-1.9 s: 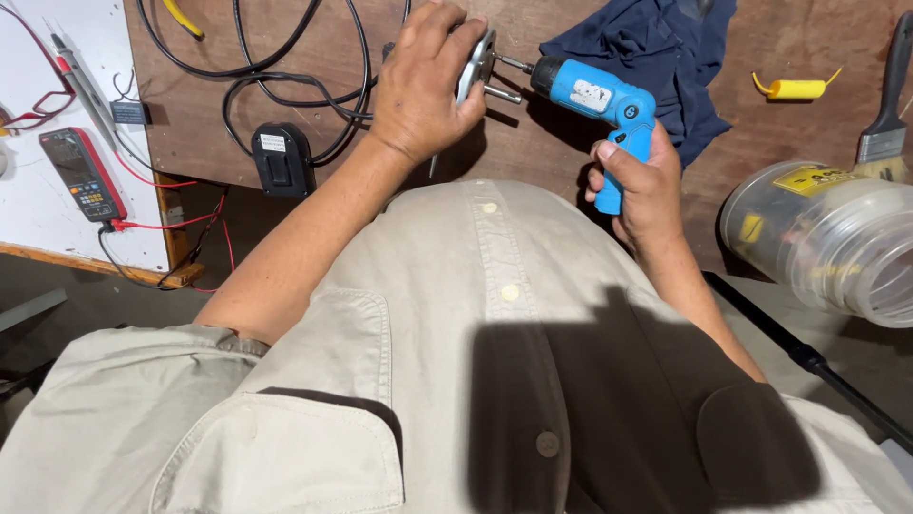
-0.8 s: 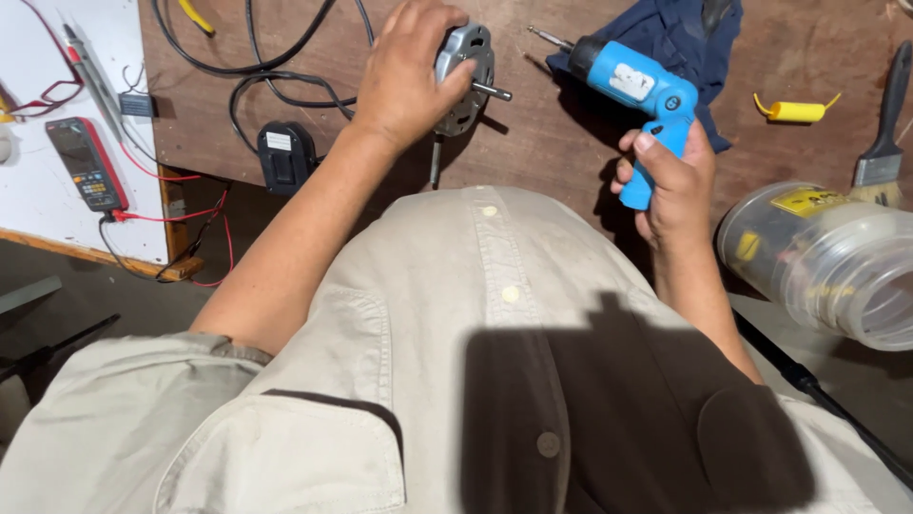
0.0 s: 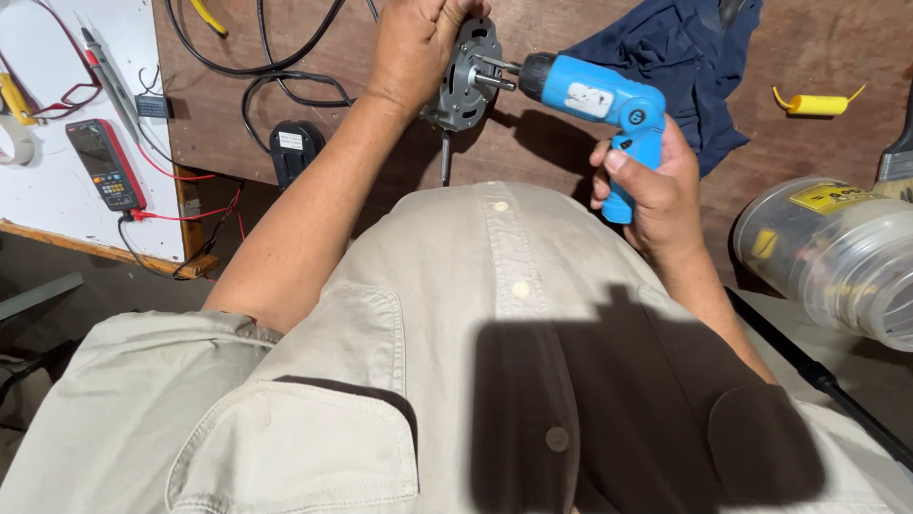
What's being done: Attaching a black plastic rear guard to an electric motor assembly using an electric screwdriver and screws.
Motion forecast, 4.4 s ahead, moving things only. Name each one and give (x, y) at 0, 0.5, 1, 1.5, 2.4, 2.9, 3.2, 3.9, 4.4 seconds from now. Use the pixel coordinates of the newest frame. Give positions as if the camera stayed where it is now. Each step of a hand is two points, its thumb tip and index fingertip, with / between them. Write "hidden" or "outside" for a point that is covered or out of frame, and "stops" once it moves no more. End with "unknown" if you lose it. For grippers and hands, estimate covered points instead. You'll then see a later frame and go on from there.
blue electric screwdriver: (611, 99) (597, 95) (593, 83) (609, 75) (601, 98) (649, 126) (648, 144) (621, 152) (564, 170)
silver electric motor: (462, 80) (453, 80) (462, 79) (448, 56) (420, 44) (443, 37) (443, 37) (452, 67) (440, 80)
left hand: outside/(479, 10) outside/(478, 13) outside/(482, 12) outside/(486, 7) (460, 81)/(462, 65) (501, 47)/(478, 33) unknown
right hand: (607, 154)/(619, 116) (591, 148)/(609, 106) (592, 142)/(614, 93) (603, 132)/(618, 89) (594, 148)/(603, 124) (637, 174)/(648, 157) (638, 190)/(648, 179) (609, 205)/(628, 164) (551, 220)/(572, 191)

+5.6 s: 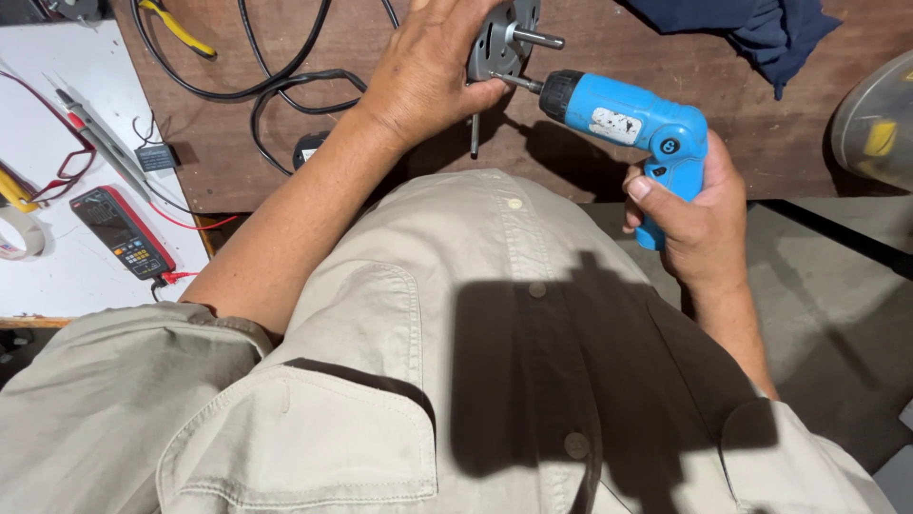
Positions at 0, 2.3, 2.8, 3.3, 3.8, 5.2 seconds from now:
blue electric screwdriver: (639, 123) (635, 123) (679, 160) (626, 148) stops
silver electric motor: (496, 40) (478, 45) (505, 43) (509, 42) (510, 40) (433, 12)
left hand: (500, 88)/outside outside (491, 114)/(507, 37) (496, 101)/(504, 36) (494, 101)/(505, 37) (511, 48)/(504, 66)
right hand: (631, 183)/(651, 139) (618, 178)/(643, 137) (657, 217)/(674, 178) (612, 199)/(631, 167) stops

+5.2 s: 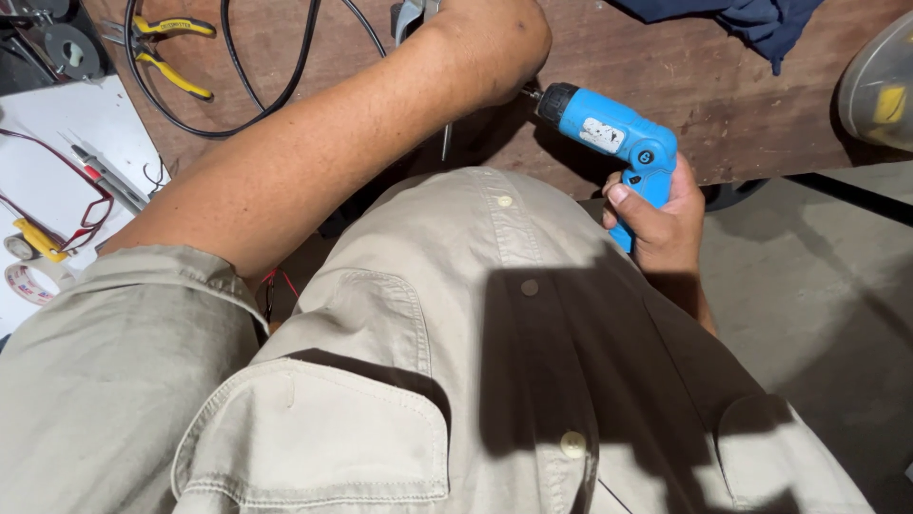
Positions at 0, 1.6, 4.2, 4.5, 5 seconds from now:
blue electric screwdriver: (625, 136) (723, 13) (743, 55) stops
silver electric motor: (417, 26) (514, 54) stops
black round slotted rear guard: hidden hidden hidden outside (590, 111)
left hand: (498, 51)/(493, 70) outside unknown
right hand: (614, 187)/(629, 158) (689, 94)/(730, 52) (655, 48)/(649, 27) (632, 40)/(625, 0) (648, 139)/(675, 25)

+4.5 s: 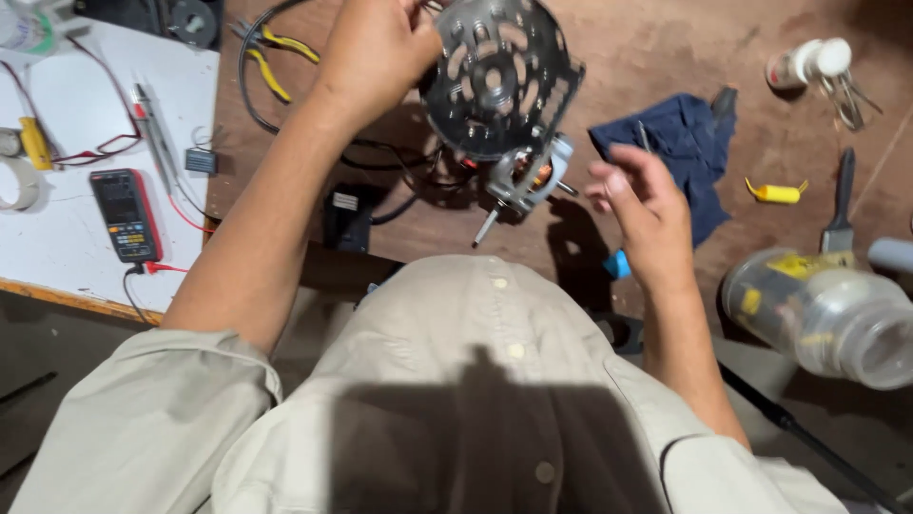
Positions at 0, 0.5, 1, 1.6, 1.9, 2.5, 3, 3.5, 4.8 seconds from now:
silver electric motor: (528, 171) (528, 171) (528, 171) (528, 171) (528, 171) (525, 150) (496, 158) (452, 140) (475, 174)
black round slotted rear guard: (496, 80) (571, 214) (655, 224) (652, 233) (646, 233) (612, 218) (567, 186) (504, 152) (473, 161)
left hand: (422, 38)/(421, 37) (568, 154)/(589, 154) (673, 153)/(697, 160) (688, 164)/(712, 172) (682, 166)/(707, 160) (542, 182)/(510, 96) (507, 162)/(466, 131) (478, 160)/(453, 129) (453, 158)/(454, 141)
right hand: (613, 177)/(613, 154) (605, 246)/(637, 184) (738, 266)/(630, 209) (733, 273)/(624, 202) (713, 276)/(622, 206) (632, 252)/(593, 200) (542, 231)/(577, 143) (468, 214)/(528, 122) (503, 173)/(507, 148)

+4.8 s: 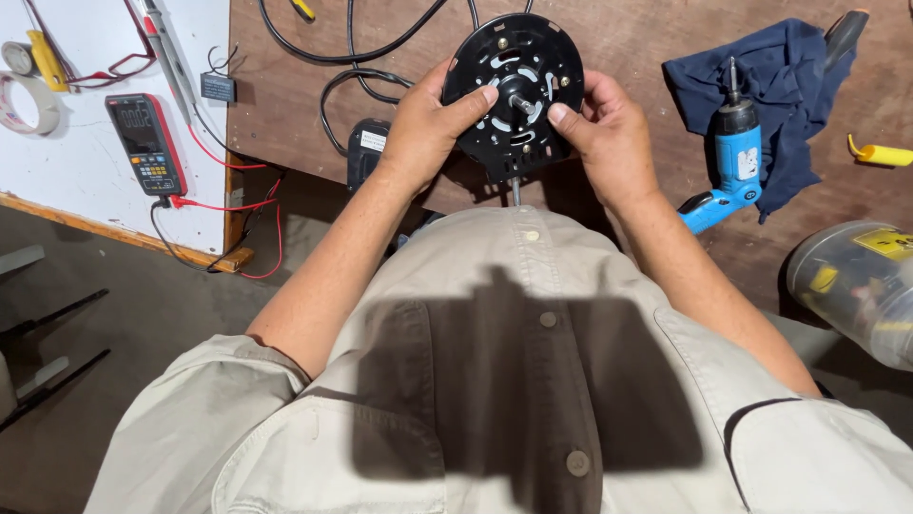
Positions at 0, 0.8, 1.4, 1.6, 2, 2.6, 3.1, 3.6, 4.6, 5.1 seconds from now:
silver electric motor: (516, 111) (486, 115) (504, 108) (508, 107) (510, 107) (511, 106) (509, 105) (516, 100) stops
small metal screw: hidden hidden hidden hidden hidden hidden outside (534, 71) stops
left hand: (493, 90)/(495, 69) (473, 84)/(457, 37) (493, 79)/(472, 29) (504, 92)/(476, 28) (501, 93)/(479, 33) (502, 103)/(466, 38) (502, 102)/(467, 44) (512, 95)/(477, 41) (514, 95)/(482, 41) (506, 99)/(475, 46)
right hand: (550, 111)/(557, 80) (540, 114)/(553, 106) (561, 105)/(582, 107) (563, 112)/(583, 117) (558, 115)/(580, 110) (645, 40)/(650, 29) outside (557, 70)/(563, 67) (605, 58)/(604, 48) (702, 188)/(736, 200)

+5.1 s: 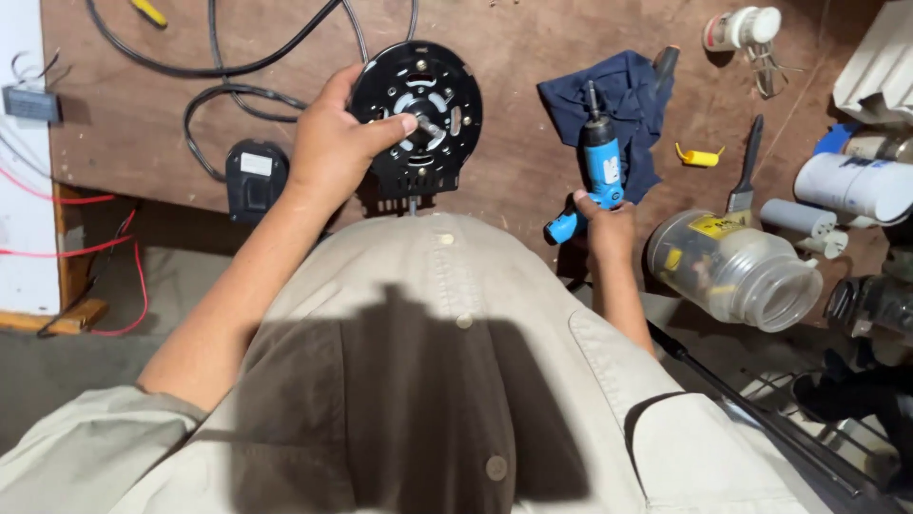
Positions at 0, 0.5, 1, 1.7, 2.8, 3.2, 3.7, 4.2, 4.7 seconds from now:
blue electric screwdriver: (603, 171) (602, 174) (584, 204) (517, 187) (518, 181) (516, 183) (517, 170) (540, 156) (533, 170)
left hand: (412, 120)/(372, 66) (411, 123)/(371, 71) (418, 125)/(378, 71) (422, 121)/(379, 67) (423, 120)/(380, 65) (423, 121)/(381, 68) (424, 122)/(381, 69) (423, 130)/(361, 37) (394, 119)/(423, 73)
right hand: (582, 191)/(608, 200) (602, 198)/(584, 194) (591, 253)/(618, 212) (543, 240)/(581, 205) (540, 241)/(587, 195) (536, 246)/(584, 194) (539, 227)/(589, 181) (573, 212)/(585, 172) (576, 218)/(566, 176)

